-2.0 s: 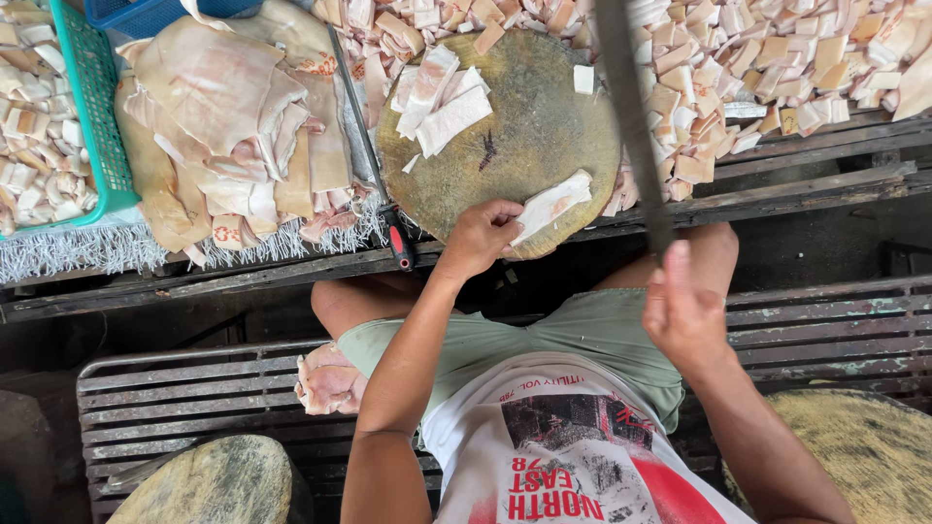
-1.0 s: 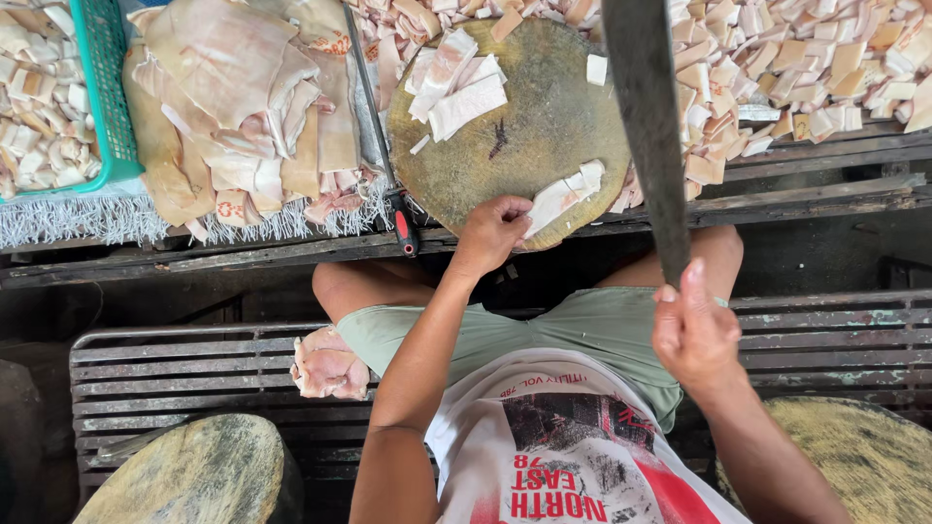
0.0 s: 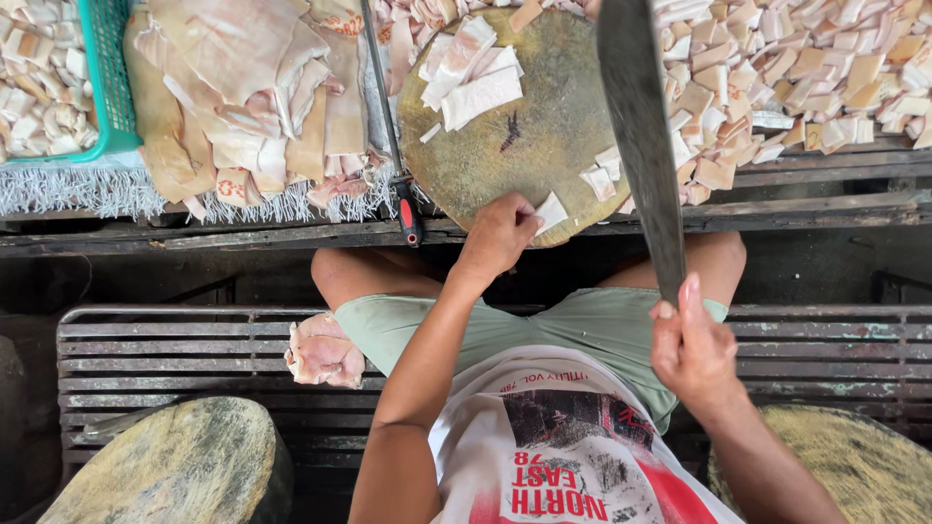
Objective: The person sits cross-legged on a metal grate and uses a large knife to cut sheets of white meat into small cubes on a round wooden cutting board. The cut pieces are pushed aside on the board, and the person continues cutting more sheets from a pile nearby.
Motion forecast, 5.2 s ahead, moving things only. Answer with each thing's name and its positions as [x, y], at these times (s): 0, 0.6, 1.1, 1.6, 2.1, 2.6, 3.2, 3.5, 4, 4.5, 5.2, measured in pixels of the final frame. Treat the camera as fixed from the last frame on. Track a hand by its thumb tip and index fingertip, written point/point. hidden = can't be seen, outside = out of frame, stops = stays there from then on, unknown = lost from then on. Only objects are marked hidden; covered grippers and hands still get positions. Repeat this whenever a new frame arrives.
large knife: [654, 196] [570, 256] [715, 125] [685, 160] [755, 162] [729, 173] [647, 181] [628, 177] [602, 199] [615, 176] [680, 140]
white meat strip: [482, 98] [482, 98] [498, 91] [556, 143] [570, 198] [572, 195] [572, 194] [557, 206] hidden hidden hidden
pink-stained meat strip: [457, 63] [457, 63] [457, 63] [457, 63] [457, 63] [457, 63] [457, 63] [457, 63] [457, 63] [470, 54] [573, 145]
left hand: [538, 220]/[526, 217] [433, 127]/[427, 108] [487, 120]/[474, 86] [541, 157]/[545, 134] [552, 199]/[549, 181] [554, 199]/[552, 187] [551, 199]/[542, 193] [549, 199]/[538, 197] [509, 181]/[502, 168] [466, 86]/[436, 42] [549, 151]/[553, 141]
right hand: [657, 313]/[684, 272] [641, 337]/[629, 293] [728, 206]/[741, 158] [688, 240]/[706, 194] [709, 287]/[754, 259] [709, 291]/[751, 265] [665, 290]/[684, 260] [674, 302]/[688, 258] [648, 302]/[655, 254] [670, 260]/[665, 217] [693, 235]/[703, 188]

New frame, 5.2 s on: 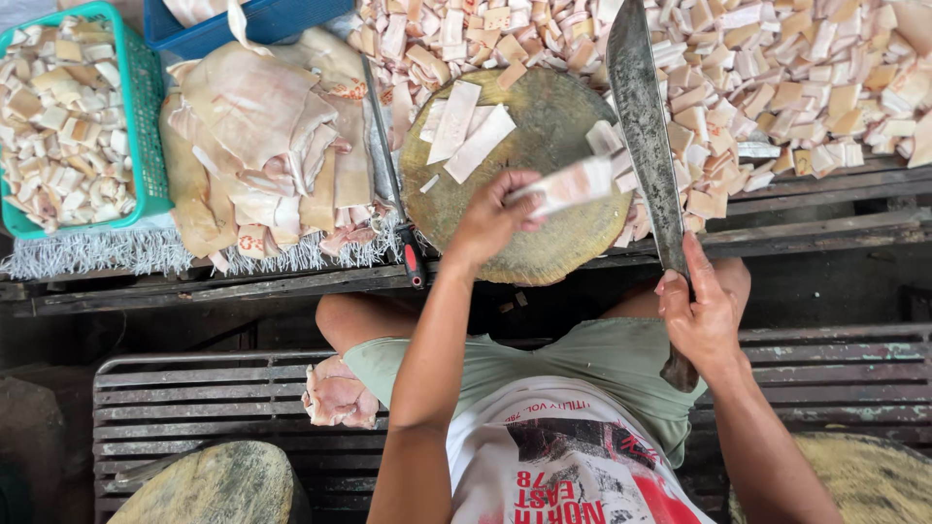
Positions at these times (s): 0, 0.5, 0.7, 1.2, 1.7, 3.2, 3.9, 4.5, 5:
large knife: [657, 186] [641, 202] [661, 199] [655, 206] [661, 204] [711, 104] [670, 192] [711, 199] [702, 202]
pink-stained meat strip: [562, 188] [567, 238] [568, 235] [562, 236] [558, 230] hidden hidden hidden hidden
white meat strip: [481, 143] [481, 143] [481, 143] [481, 143] [481, 143] [501, 126] [575, 213] [565, 233] [565, 236]
left hand: [535, 199]/[538, 189] [542, 273]/[534, 239] [542, 272]/[535, 243] [543, 267]/[537, 246] [548, 257]/[541, 243] [486, 165]/[471, 131] [554, 236]/[549, 202] [540, 271]/[533, 239] [544, 266]/[539, 245]
right hand: [678, 276]/[682, 232] [679, 319]/[693, 277] [677, 315]/[696, 288] [668, 321]/[690, 292] [671, 312]/[682, 300] [742, 189]/[749, 144] [678, 274]/[694, 227] [697, 314]/[725, 291] [698, 320]/[720, 292]

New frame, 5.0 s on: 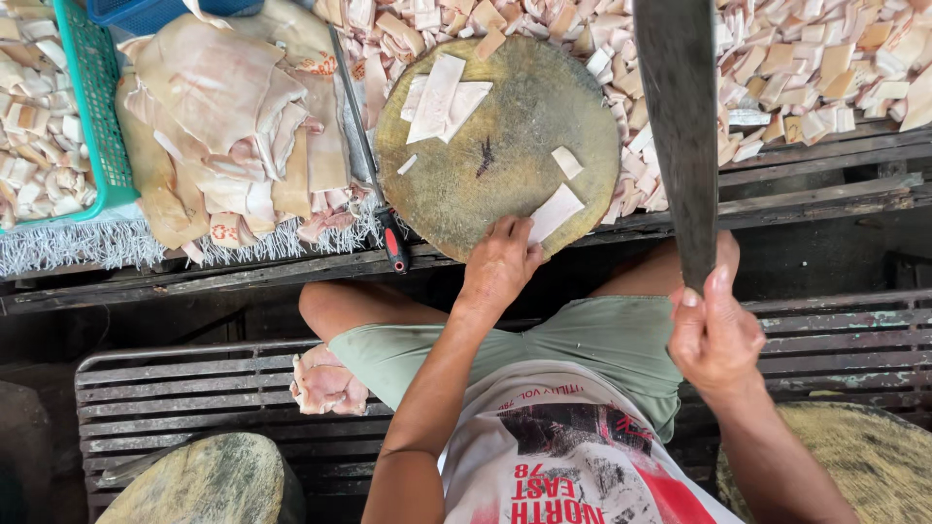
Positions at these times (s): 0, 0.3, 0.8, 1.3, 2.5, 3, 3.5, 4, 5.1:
large knife: [689, 175] [597, 186] [588, 195] [576, 202] [633, 154] [649, 167] [622, 183] [607, 192] [644, 181]
long white meat strip: [435, 98] [435, 98] [435, 98] [435, 98] [449, 78] [511, 150] [559, 214] [550, 214] [540, 219]
left hand: [532, 247]/[526, 226] [535, 245]/[526, 230] [542, 246]/[529, 237] [542, 250]/[526, 237] [466, 121]/[425, 71] [503, 175]/[504, 139] [535, 242]/[543, 208] [501, 244]/[516, 225] [507, 240]/[521, 221]
right hand: [688, 295]/[709, 266] [653, 298]/[651, 251] [645, 299]/[642, 258] [641, 308]/[636, 261] [675, 234]/[674, 192] [672, 243]/[681, 199] [667, 283]/[676, 236] [663, 298]/[663, 254] [680, 305]/[695, 270]

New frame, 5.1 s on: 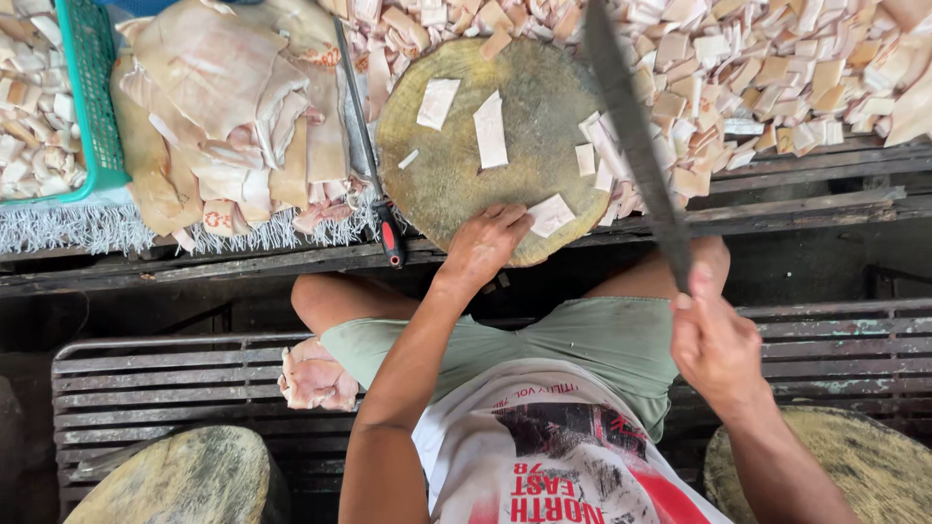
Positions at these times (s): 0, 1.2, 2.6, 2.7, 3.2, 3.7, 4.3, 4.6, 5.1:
large knife: [651, 182] [570, 253] [609, 198] [661, 183] [639, 191] [588, 223] [628, 151] [648, 125] [602, 109]
pointed white meat strip: [491, 131] [491, 131] [542, 227] [542, 221] [538, 225] hidden hidden hidden hidden
short white meat piece: [437, 103] [437, 103] [437, 103] [437, 103] [437, 103] [437, 103] [470, 106] [509, 169] [492, 147]
left hand: [512, 238]/[526, 219] [421, 165]/[411, 156] [527, 251]/[525, 228] [528, 251]/[525, 227] [529, 253]/[521, 232] [459, 197]/[455, 183] [478, 130]/[453, 91] [523, 219]/[503, 185] [492, 185]/[486, 155]
right hand: [682, 305]/[699, 269] [647, 334]/[636, 287] [662, 299]/[667, 259] [682, 298]/[701, 262] [666, 308]/[684, 279] [637, 317]/[641, 273] [634, 225]/[655, 179] [614, 213]/[647, 165] [596, 187]/[618, 137]

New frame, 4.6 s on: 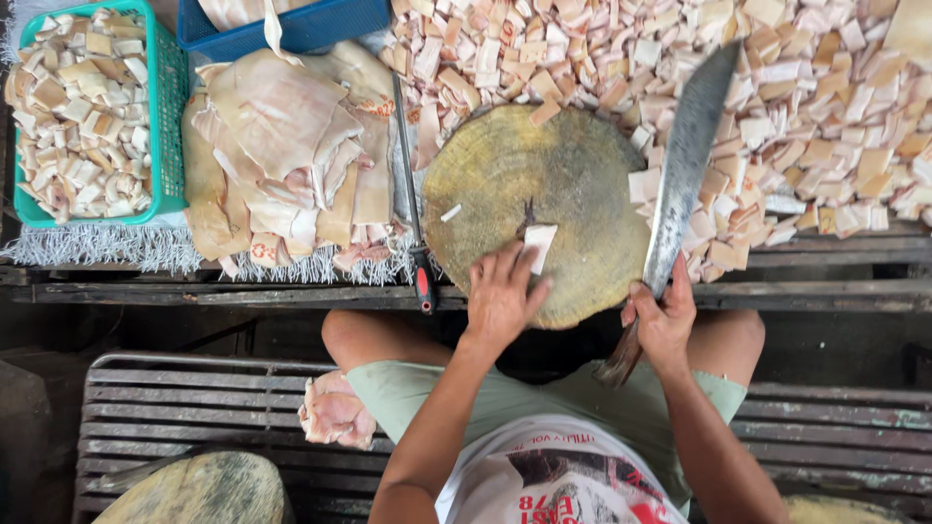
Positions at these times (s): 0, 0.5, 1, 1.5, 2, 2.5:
large knife: [673, 211] [630, 192] [567, 252] [574, 274] [585, 268] [567, 296]
short white meat piece: [537, 247] [526, 226] [547, 264] [545, 265] [545, 268] hidden
left hand: [545, 287]/[529, 253] [519, 252]/[515, 223] [538, 286]/[539, 260] [537, 286]/[532, 262] [538, 292]/[530, 269] [520, 287]/[517, 274]
right hand: [635, 289]/[670, 247] [619, 263]/[643, 219] [610, 340]/[608, 296] [628, 351]/[626, 315] [625, 356]/[630, 320] [630, 384]/[624, 338]

